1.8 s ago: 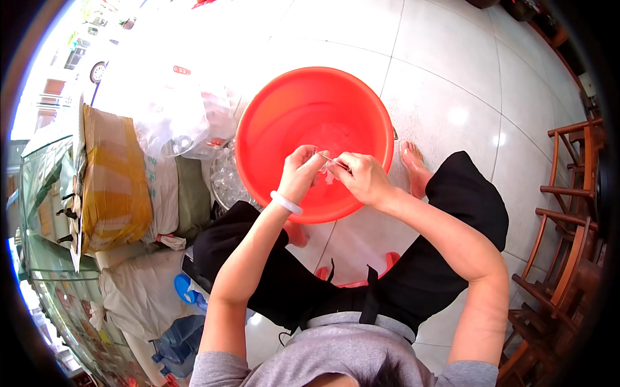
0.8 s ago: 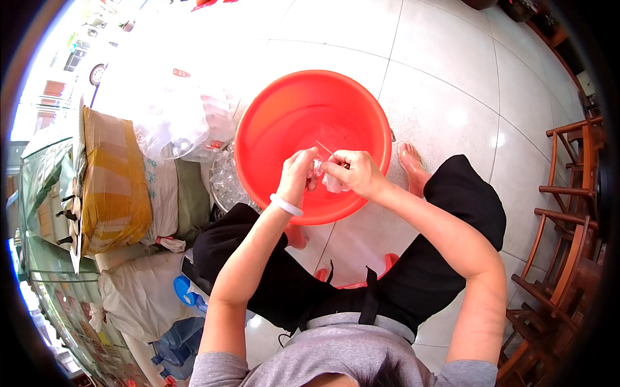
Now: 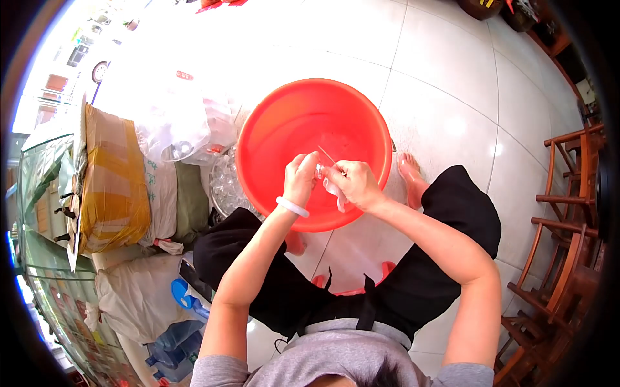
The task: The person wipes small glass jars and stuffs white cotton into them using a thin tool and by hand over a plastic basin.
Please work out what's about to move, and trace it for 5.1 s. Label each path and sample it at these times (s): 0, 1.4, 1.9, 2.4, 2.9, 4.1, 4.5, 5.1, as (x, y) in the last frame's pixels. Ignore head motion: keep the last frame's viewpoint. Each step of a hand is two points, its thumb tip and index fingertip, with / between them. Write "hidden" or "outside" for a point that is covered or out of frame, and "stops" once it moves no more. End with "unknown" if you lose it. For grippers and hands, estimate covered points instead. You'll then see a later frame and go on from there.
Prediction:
small clear glass jar: (317, 172) (296, 167) (299, 169) (276, 160) (274, 159) (285, 164) stops
white cotton wipe: (335, 190) (333, 160) (324, 160) (315, 157) (311, 153) (309, 159) stops
thin metal pick with dark handle: (336, 164) (348, 141) (338, 154) (347, 135) (333, 166) (319, 169) stops
left hand: (314, 155)/(317, 164) (284, 148)/(314, 162) (283, 148)/(310, 160) (261, 142)/(286, 150) (258, 141)/(281, 149) (274, 144)/(299, 159) stops
right hand: (326, 169)/(332, 185) (336, 146)/(332, 160) (325, 164)/(328, 158) (342, 148)/(344, 140) (335, 170)/(325, 156) (333, 178)/(317, 162) stops

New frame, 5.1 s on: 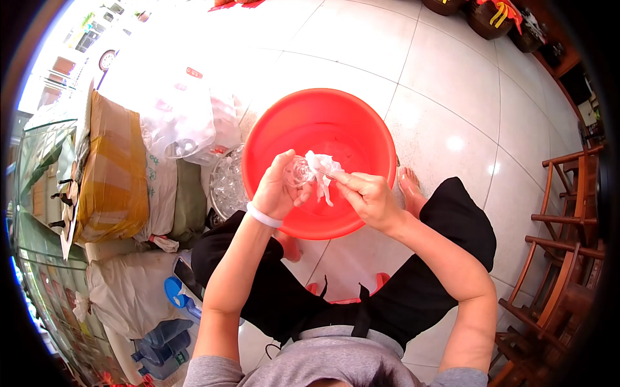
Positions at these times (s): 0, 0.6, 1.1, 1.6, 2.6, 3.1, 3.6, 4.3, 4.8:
small clear glass jar: (297, 171) (300, 174) (306, 177) (308, 177) (323, 193) (310, 184) (310, 179) (314, 194) (308, 190)
white cotton wipe: (323, 171) (316, 168) (323, 176) (330, 178) (337, 190) (331, 181) (332, 179) (331, 193) (325, 187)
thin metal pick with dark handle: (333, 179) (334, 181) (336, 183) (337, 183) (339, 198) (334, 188) (342, 186) (339, 198) (338, 198)
left hand: (289, 151)/(309, 167) (293, 155)/(309, 168) (299, 160)/(313, 173) (302, 159)/(317, 172) (323, 175)/(327, 183) (305, 163)/(316, 173) (304, 160)/(315, 170) (313, 171)/(322, 184) (304, 165)/(315, 172)
right hand: (342, 189)/(330, 175) (346, 190)/(337, 180) (355, 192)/(342, 182) (352, 195)/(342, 184) (349, 201)/(346, 200) (341, 194)/(340, 190) (352, 191)/(352, 189) (345, 201)/(341, 199) (333, 200)/(329, 202)

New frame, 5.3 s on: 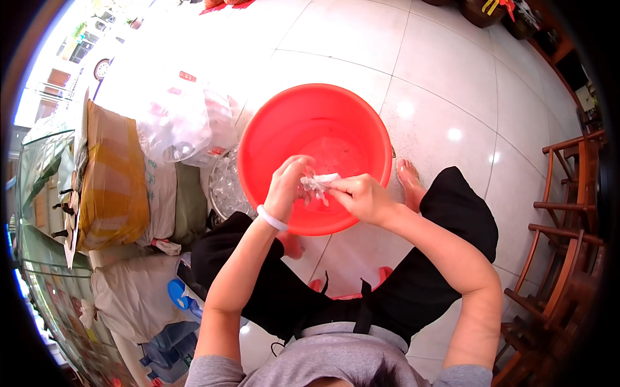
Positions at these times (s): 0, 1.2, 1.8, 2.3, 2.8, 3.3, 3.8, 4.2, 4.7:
small clear glass jar: (304, 188) (307, 185) (309, 187) (317, 193) (321, 197) (326, 202) stops
white cotton wipe: (321, 184) (321, 186) (321, 190) (324, 199) (325, 203) (327, 208) stops
thin metal pick with dark handle: (337, 191) (338, 192) (338, 195) (334, 200) (337, 204) (338, 210) stops
left hand: (299, 160)/(312, 163) (303, 159)/(316, 172) (308, 162)/(315, 164) (318, 171)/(320, 173) (323, 175)/(322, 177) (329, 179)/(326, 181) stops
right hand: (333, 193)/(332, 192) (335, 194)/(332, 192) (331, 195)/(321, 187) (332, 201)/(323, 196) (333, 205)/(329, 204) (333, 213)/(331, 207) stops

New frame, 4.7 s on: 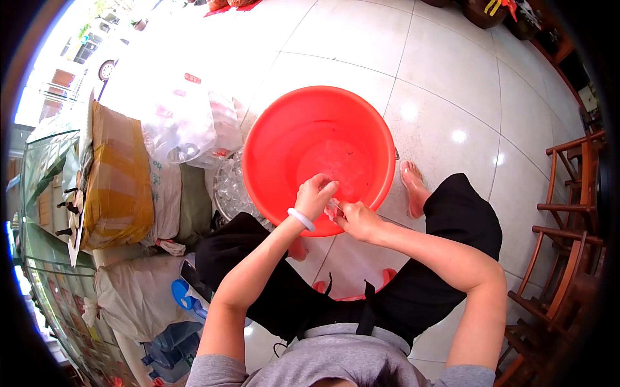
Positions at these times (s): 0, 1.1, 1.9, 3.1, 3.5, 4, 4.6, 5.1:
thin metal pick with dark handle: (342, 212) hidden hidden (364, 241) stops
right hand: (337, 218)/(336, 211) (337, 220)/(342, 215) (337, 220)/(342, 216) (337, 218)/(346, 222) (337, 220)/(346, 222) (337, 220)/(346, 222) (337, 220)/(346, 223) (338, 222)/(343, 217)

